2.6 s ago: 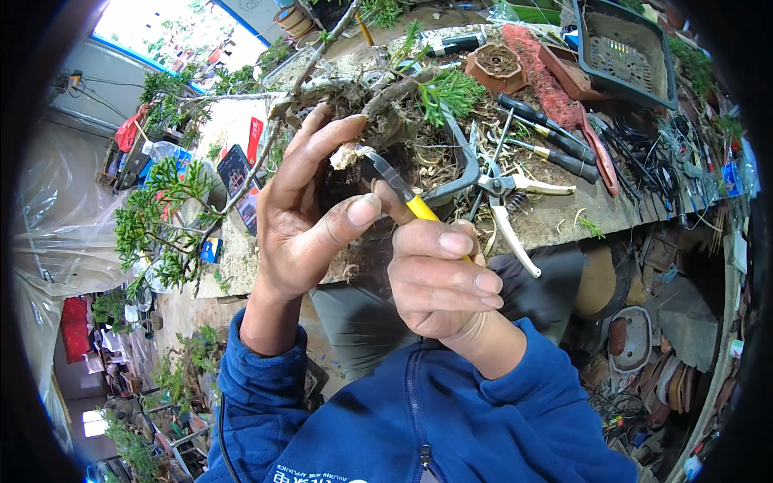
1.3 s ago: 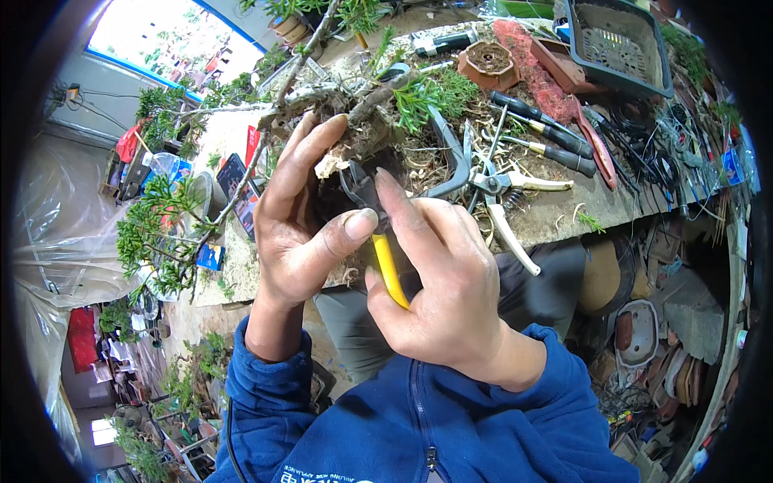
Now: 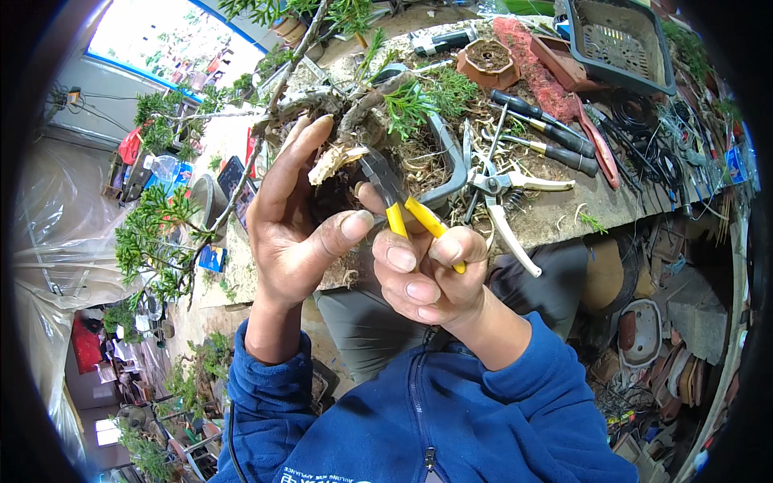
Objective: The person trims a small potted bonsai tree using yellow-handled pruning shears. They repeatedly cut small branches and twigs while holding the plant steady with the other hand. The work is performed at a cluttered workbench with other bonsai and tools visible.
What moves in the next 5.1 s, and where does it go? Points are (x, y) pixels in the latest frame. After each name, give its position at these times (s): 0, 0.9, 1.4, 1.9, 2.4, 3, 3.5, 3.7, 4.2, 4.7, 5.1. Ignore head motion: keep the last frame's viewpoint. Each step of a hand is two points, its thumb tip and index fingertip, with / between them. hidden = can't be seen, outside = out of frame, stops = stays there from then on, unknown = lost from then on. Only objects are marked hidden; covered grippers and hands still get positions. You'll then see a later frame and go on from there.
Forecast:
yellow-handled cutting pliers: (402, 204) (392, 241) (375, 231) (398, 205) (380, 226) (383, 224) (375, 221) (393, 204) (419, 199) (499, 203) (446, 216)
juniper bonsai in gray square pot: (360, 138) (344, 147) (347, 147) (345, 142) (346, 144) (345, 136) (349, 136) (349, 131) (349, 130) (351, 137) (362, 134)
left hand: (362, 222)/(321, 129) (360, 229)/(330, 131) (366, 227)/(341, 144) (373, 224)/(338, 143) (370, 223)/(340, 142) (362, 226)/(335, 140) (362, 224)/(330, 133) (360, 220)/(321, 125) (367, 216)/(325, 126) (371, 213)/(331, 124) (378, 204)/(349, 115)
right hand: (451, 248)/(368, 183) (401, 289)/(385, 188) (396, 264)/(365, 180) (423, 256)/(362, 190) (385, 275)/(362, 180) (420, 260)/(357, 207) (384, 271)/(356, 192) (442, 231)/(356, 192) (465, 237)/(380, 173) (472, 248)/(485, 158) (430, 265)/(443, 171)

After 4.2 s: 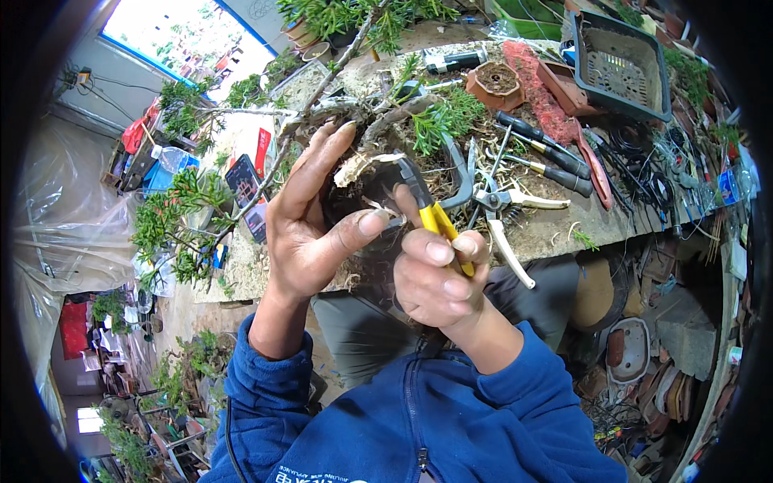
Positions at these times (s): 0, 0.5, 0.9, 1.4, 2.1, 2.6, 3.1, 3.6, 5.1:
yellow-handled cutting pliers: (429, 208) (500, 216) (452, 226) (403, 220) (406, 216) (414, 215) (411, 223) (405, 217) (421, 213)
left hand: (380, 220)/(344, 133) (384, 218)/(351, 132) (392, 210)/(370, 125) (395, 203)/(378, 124) (402, 203)/(381, 134) (409, 209)/(379, 140) (401, 213)/(372, 138) (400, 204)/(367, 151) (404, 209)/(365, 140)
right hand: (468, 245)/(395, 182) (473, 257)/(490, 174) (435, 271)/(452, 184) (390, 269)/(398, 177) (390, 262)/(385, 182) (396, 266)/(403, 175) (405, 276)/(394, 180) (434, 272)/(396, 178) (429, 264)/(403, 193)

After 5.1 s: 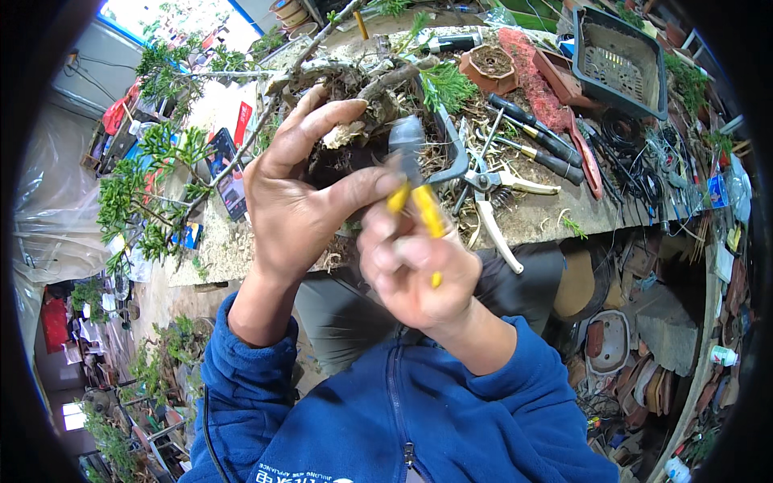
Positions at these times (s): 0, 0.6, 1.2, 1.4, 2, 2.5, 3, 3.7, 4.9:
yellow-handled cutting pliers: (412, 187) (400, 203) (409, 194) (403, 198) (398, 197) (401, 186) (430, 202) (392, 201) (398, 189)
juniper bonsai in gray square pot: (362, 106) (377, 105) (373, 104) (375, 103) (372, 101) (378, 101) (381, 99) (377, 102) (361, 106)
left hand: (393, 183)/(355, 108) (408, 186)/(370, 96) (412, 179)/(372, 101) (413, 184)/(371, 99) (405, 175)/(370, 93) (403, 179)/(373, 105) (397, 189)/(363, 97) (392, 176)/(367, 98) (378, 189)/(350, 113)
right hand: (419, 242)/(393, 166) (402, 235)/(406, 161) (419, 215)/(403, 149) (404, 231)/(387, 170) (374, 247)/(387, 163) (432, 228)/(379, 168) (403, 241)/(431, 150) (384, 225)/(387, 157) (411, 213)/(390, 145)

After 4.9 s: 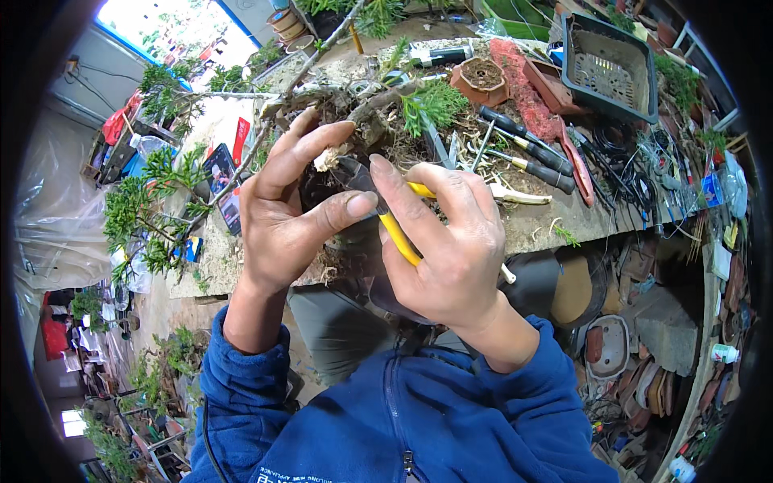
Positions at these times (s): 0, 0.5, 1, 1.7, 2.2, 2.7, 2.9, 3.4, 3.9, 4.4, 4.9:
yellow-handled cutting pliers: (389, 205) (411, 199) (449, 197) (520, 229) (419, 244) (406, 203) (412, 210) (377, 219) (365, 224) (375, 233) (408, 190)
juniper bonsai in gray square pot: (353, 126) (346, 133) (339, 138) (349, 132) (319, 147) (322, 148) (320, 147) (317, 147) (301, 148) (309, 141) (295, 145)
left hand: (370, 206)/(342, 131) (369, 201)/(323, 135) (329, 201)/(312, 156) (356, 165)/(318, 145) (346, 196)/(271, 125) (375, 193)/(269, 126) (371, 202)/(272, 129) (359, 197)/(262, 125) (317, 190)/(270, 174) (297, 208)/(282, 185) (366, 181)/(237, 134)
right hand: (403, 227)/(380, 164) (443, 213)/(387, 157) (470, 234)/(418, 174) (508, 257)/(496, 215) (421, 296)/(386, 231) (404, 242)/(372, 205) (396, 252)/(369, 197) (380, 222)/(360, 173) (372, 234)/(348, 184) (381, 247)/(349, 195) (403, 228)/(378, 184)

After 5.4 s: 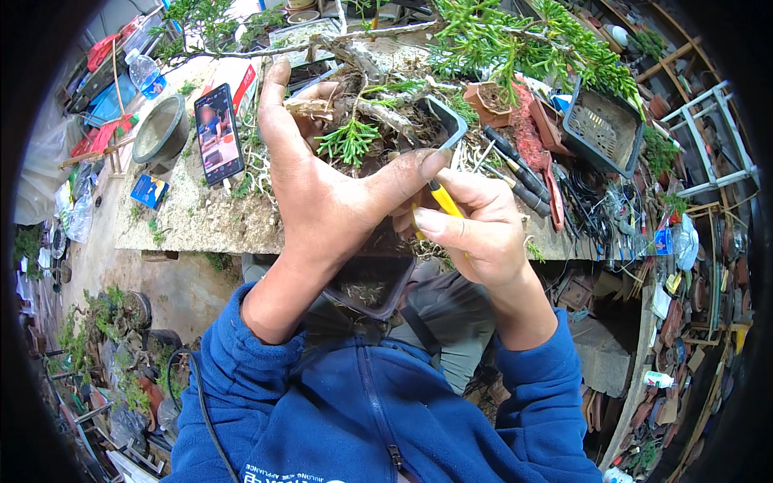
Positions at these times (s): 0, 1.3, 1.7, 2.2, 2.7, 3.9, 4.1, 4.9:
yellow-handled cutting pliers: (432, 188) (425, 197) (424, 194) (403, 201) (389, 228) (421, 176) (398, 207) (545, 194)
juniper bonsai in gray square pot: (360, 99) (360, 102) (364, 100) (363, 104) (355, 100) (344, 95) (346, 95) (357, 106)
left hand: (428, 160)/(290, 62) (425, 166)/(296, 64) (421, 154)/(311, 72) (389, 159)/(305, 77) (333, 152)/(292, 63) (395, 169)/(282, 59) (393, 169)/(283, 57) (370, 158)/(353, 103)
right hand: (418, 224)/(394, 180) (407, 226)/(387, 172) (410, 230)/(382, 182) (387, 205)/(401, 155) (392, 243)/(380, 195) (435, 186)/(411, 130) (412, 211)/(386, 165) (561, 183)/(520, 172)

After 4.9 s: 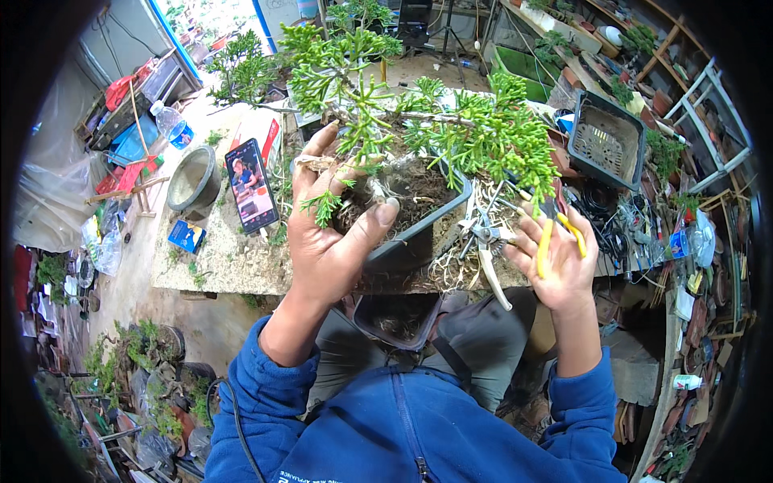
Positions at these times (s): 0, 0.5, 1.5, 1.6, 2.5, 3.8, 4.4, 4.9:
yellow-handled cutting pliers: (554, 221) (407, 248) (411, 227) (414, 228) (438, 231) (476, 192) (459, 218) (466, 205)
left hand: (392, 212)/(373, 164) (405, 238)/(371, 160) (399, 211)/(366, 173) (398, 213)/(367, 174) (411, 232)/(365, 161) (405, 218)/(360, 159) (423, 225)/(373, 166) (422, 215)/(377, 166)
right hand: (568, 209)/(530, 203) (415, 274)/(413, 204) (423, 278)/(388, 235) (421, 282)/(392, 239) (470, 252)/(430, 200) (467, 241)/(460, 173) (477, 240)/(443, 188) (481, 228)/(447, 183)

